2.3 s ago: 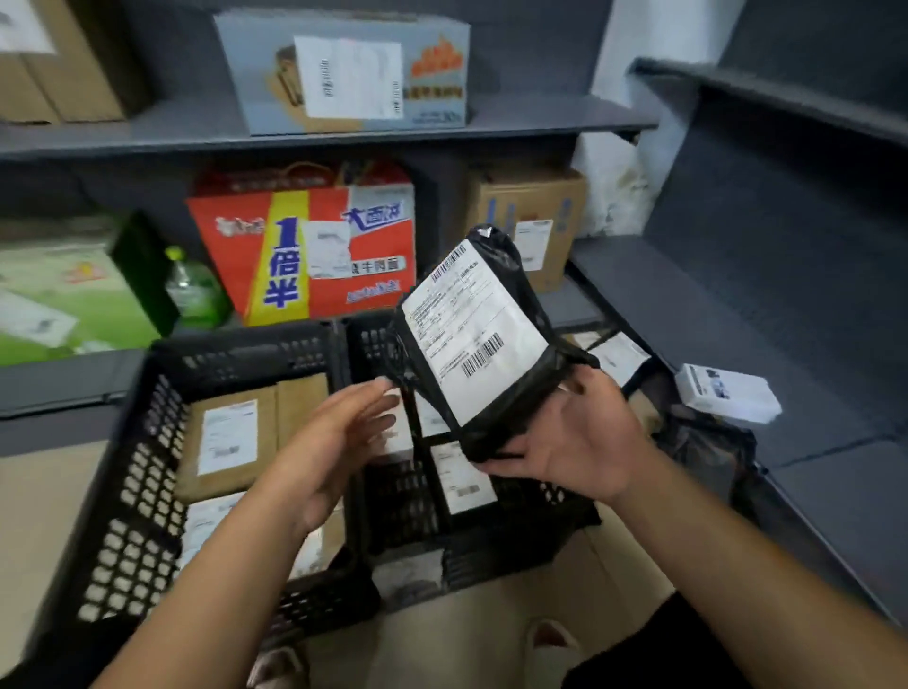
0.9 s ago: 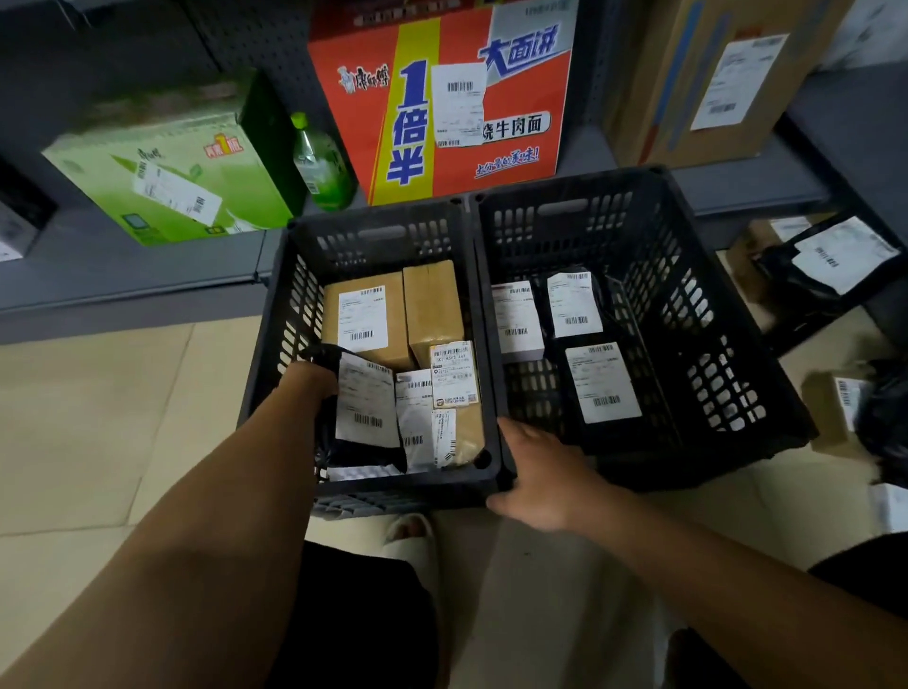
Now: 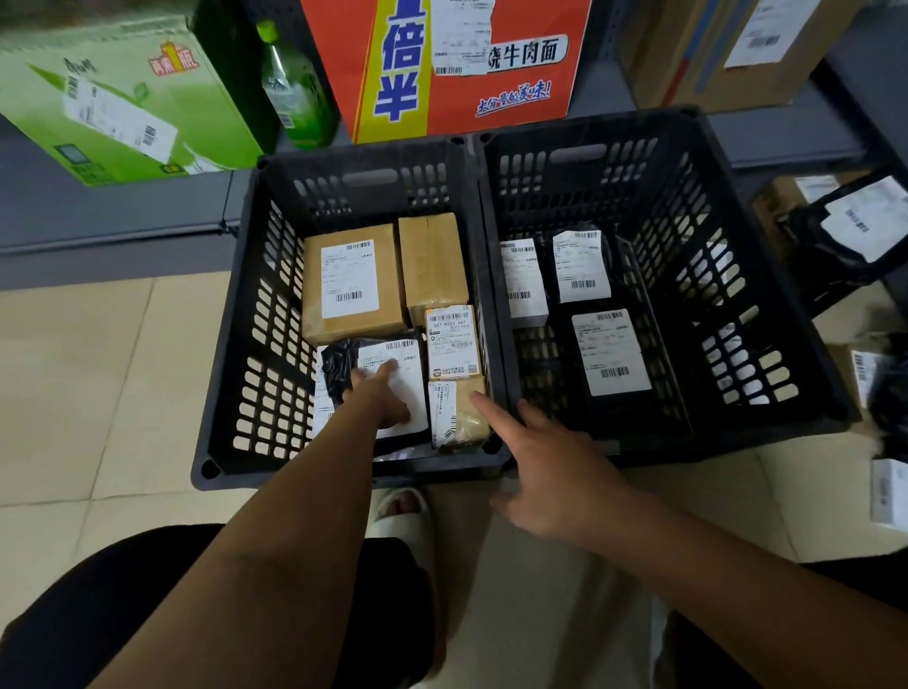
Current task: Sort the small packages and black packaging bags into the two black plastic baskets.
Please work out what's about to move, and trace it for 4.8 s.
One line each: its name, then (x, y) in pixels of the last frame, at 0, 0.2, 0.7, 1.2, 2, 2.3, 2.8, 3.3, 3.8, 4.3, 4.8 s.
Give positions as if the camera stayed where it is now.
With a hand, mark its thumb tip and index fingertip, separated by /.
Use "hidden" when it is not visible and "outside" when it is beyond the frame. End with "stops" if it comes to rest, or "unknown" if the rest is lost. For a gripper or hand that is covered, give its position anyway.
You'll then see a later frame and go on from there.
small cardboard box with wraparound label: hidden hidden hidden hidden outside outside outside (762, 334) (429, 311) (321, 280) (306, 166)
left hand: (401, 416)/(397, 362) (403, 404)/(397, 351) (451, 311)/(435, 244) (783, 377)/(780, 304) (850, 466)/(866, 418) (852, 470)/(877, 419) (715, 378)/(705, 313) (400, 300)/(405, 278) (382, 288)/(391, 224) (306, 266)/(285, 203) (267, 160)/(233, 142)
right hand: (489, 497)/(467, 384) (491, 496)/(467, 384) (499, 461)/(496, 370) outside outside unknown

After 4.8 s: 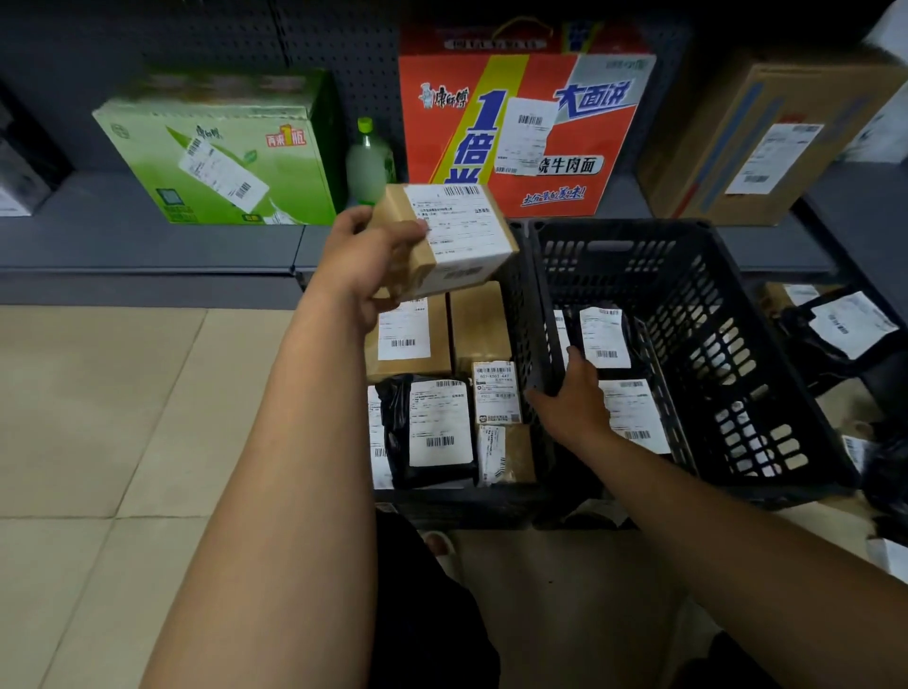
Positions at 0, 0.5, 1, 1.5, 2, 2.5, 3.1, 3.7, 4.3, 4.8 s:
small cardboard box with wraparound label: (445, 239) (416, 287) (375, 340) (361, 391) (359, 407) (365, 409) (360, 413) (363, 400) (353, 393) (353, 393)
left hand: (425, 232)/(389, 215) (433, 274)/(388, 247) (398, 361)/(335, 321) (392, 412)/(350, 386) (396, 437)/(367, 397) (390, 419)/(359, 390) (400, 443)/(384, 386) (389, 445)/(386, 374) (675, 380)/(663, 276) outside
right hand: (525, 386)/(572, 347) (527, 401)/(571, 366) (528, 399)/(570, 367) (527, 399)/(570, 366) (519, 393)/(567, 348) (510, 389)/(554, 346) (510, 389)/(554, 347) (506, 389)/(550, 347) (863, 400)/outside outside

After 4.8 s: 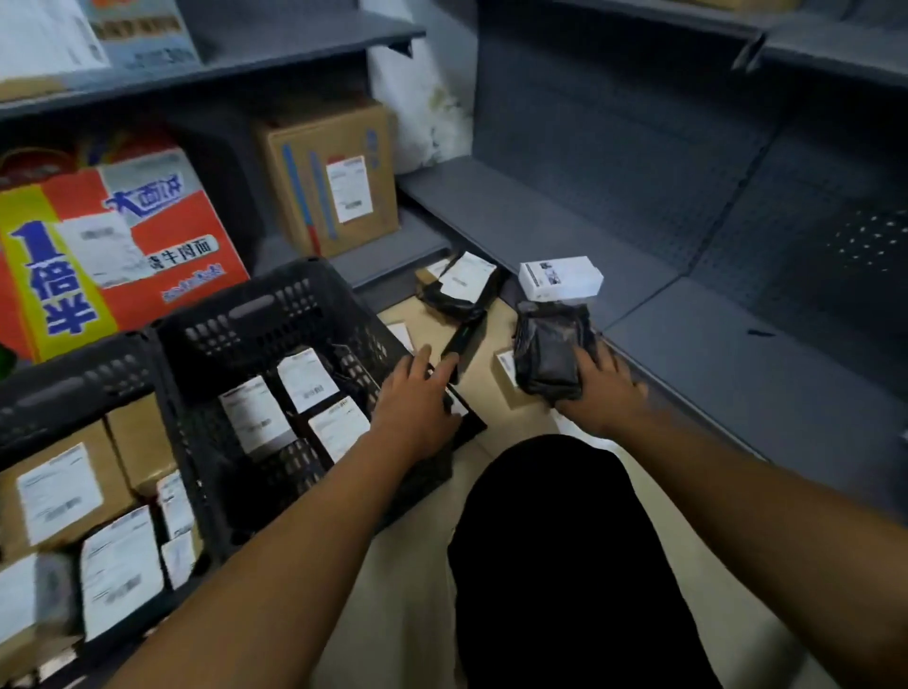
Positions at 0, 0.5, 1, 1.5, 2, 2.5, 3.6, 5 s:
larger black bag with white label: (550, 348) (548, 338) (540, 351) (407, 260) (184, 355) (86, 416) (320, 412) (293, 470)
left hand: (461, 413)/(452, 348) (485, 378)/(483, 340) (485, 371)/(482, 345) (310, 347)/(318, 328) (33, 428)/(106, 423) (1, 430)/(40, 410) (215, 411)/(169, 386) (230, 406)/(202, 384)
right hand: (552, 400)/(578, 340) (529, 375)/(574, 346) (516, 375)/(563, 352) (388, 286)/(430, 264) (210, 327)/(146, 366) (136, 378)/(113, 406) (320, 394)/(342, 375) (321, 450)/(286, 410)

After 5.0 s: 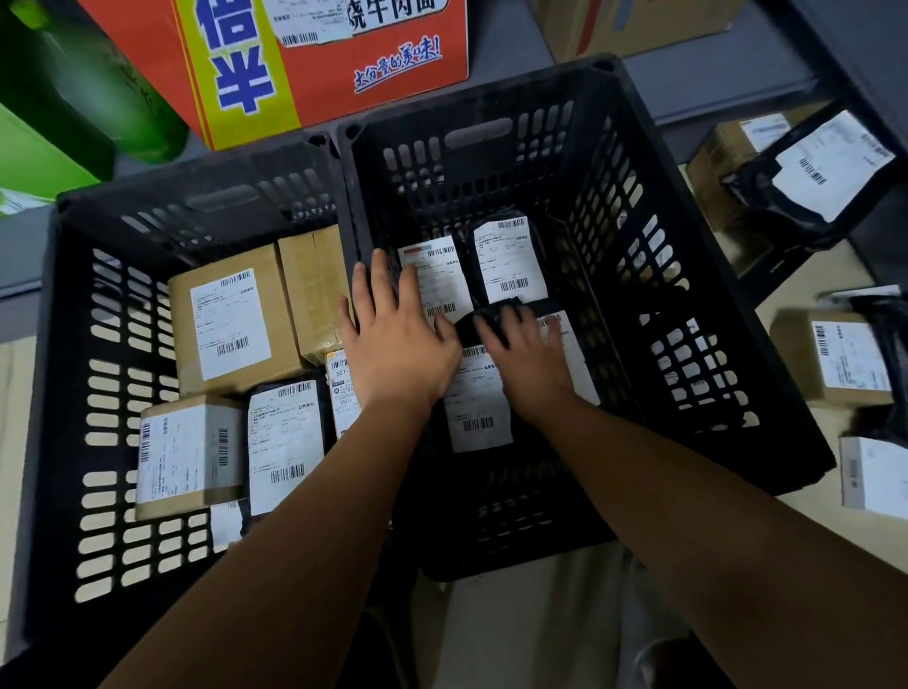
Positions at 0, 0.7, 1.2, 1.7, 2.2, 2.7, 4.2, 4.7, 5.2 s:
brown cardboard box with white top label: (837, 357) (837, 357) (837, 357) (837, 357) (837, 357) (837, 357) (669, 260) (253, 423) (255, 464)
left hand: (437, 312)/(402, 260) (439, 312)/(402, 261) (442, 310)/(405, 260) (440, 317)/(402, 264) (742, 316)/(718, 239) (891, 411)/(874, 345) (374, 250)/(387, 229) (42, 431)/(145, 334) (103, 441)/(159, 339)
right hand: (516, 383)/(486, 313) (483, 419)/(461, 355) (481, 435)/(452, 367) (543, 315)/(542, 281) outside (863, 433)/outside (685, 348)/(788, 191) (348, 614)/(341, 275) (280, 659)/(347, 344)

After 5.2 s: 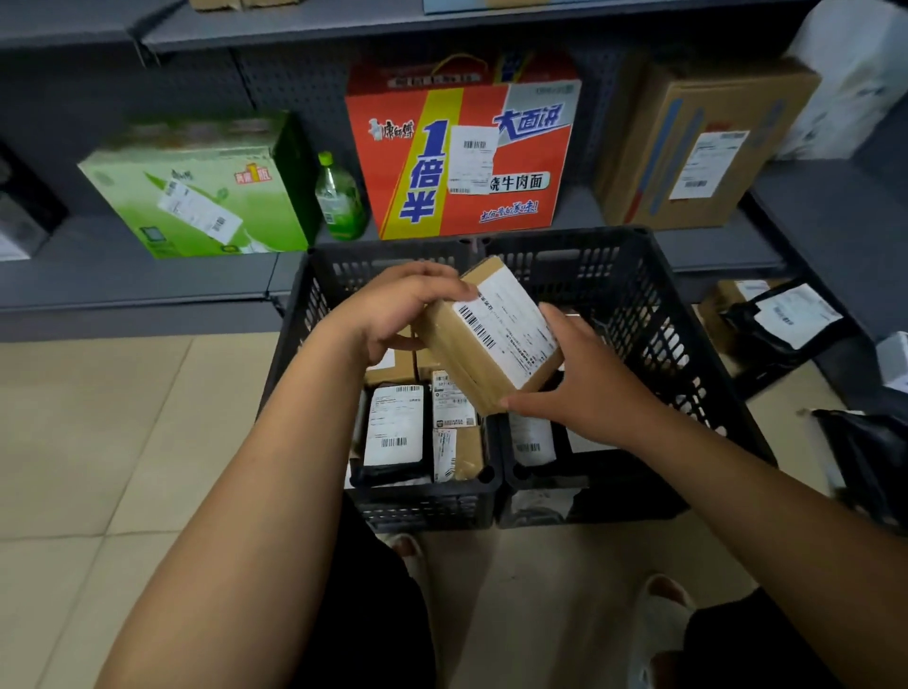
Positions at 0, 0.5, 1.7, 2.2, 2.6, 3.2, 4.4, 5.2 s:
brown cardboard box with white top label: (491, 334) (510, 300) (434, 289) stops
flat black box with green corner: (752, 383) (752, 383) (752, 383) (752, 383) (752, 383) (752, 383) (750, 386) (784, 394)
left hand: (477, 294)/(470, 282) (486, 285)/(463, 278) (423, 293)/(426, 298) (437, 270)/(403, 265) (698, 299)/(665, 264) outside/(877, 474) (742, 377)/(699, 369) (744, 354)/(713, 357)
right hand: (495, 401)/(535, 297) (513, 342)/(557, 259) (436, 329)/(457, 291) (509, 335)/(527, 290) (864, 364)/outside outside (728, 375)/(740, 396) (822, 395)/(819, 410)

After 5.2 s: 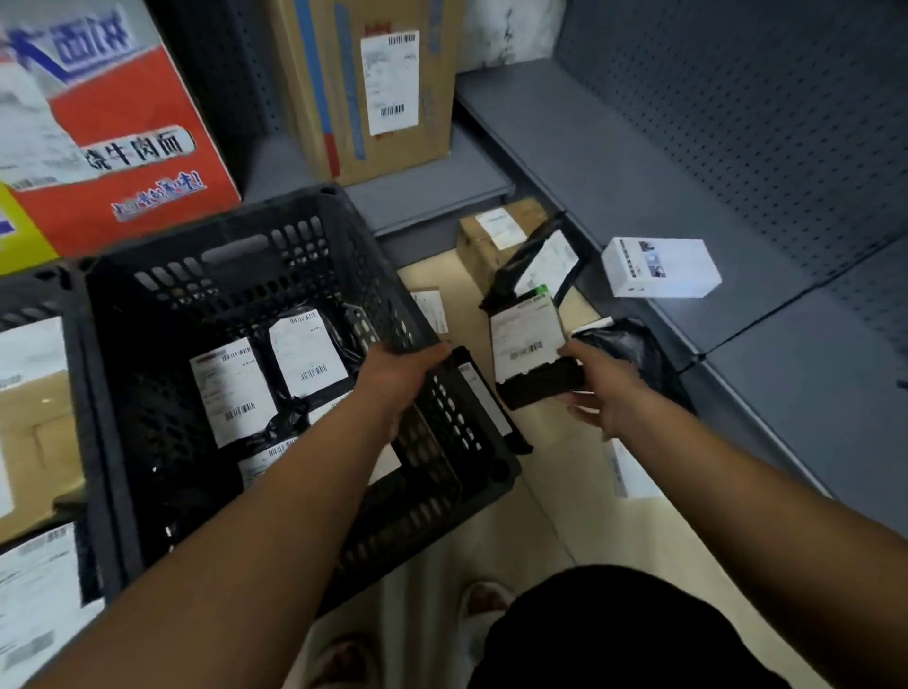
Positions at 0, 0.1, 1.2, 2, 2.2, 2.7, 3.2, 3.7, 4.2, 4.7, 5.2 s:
flat black box with green corner: (532, 345) (513, 316) outside outside outside outside outside outside outside outside hidden
left hand: (454, 342)/(433, 348) (428, 302)/(413, 319) unknown
right hand: (555, 348)/(560, 358) (548, 328)/(545, 339) outside unknown

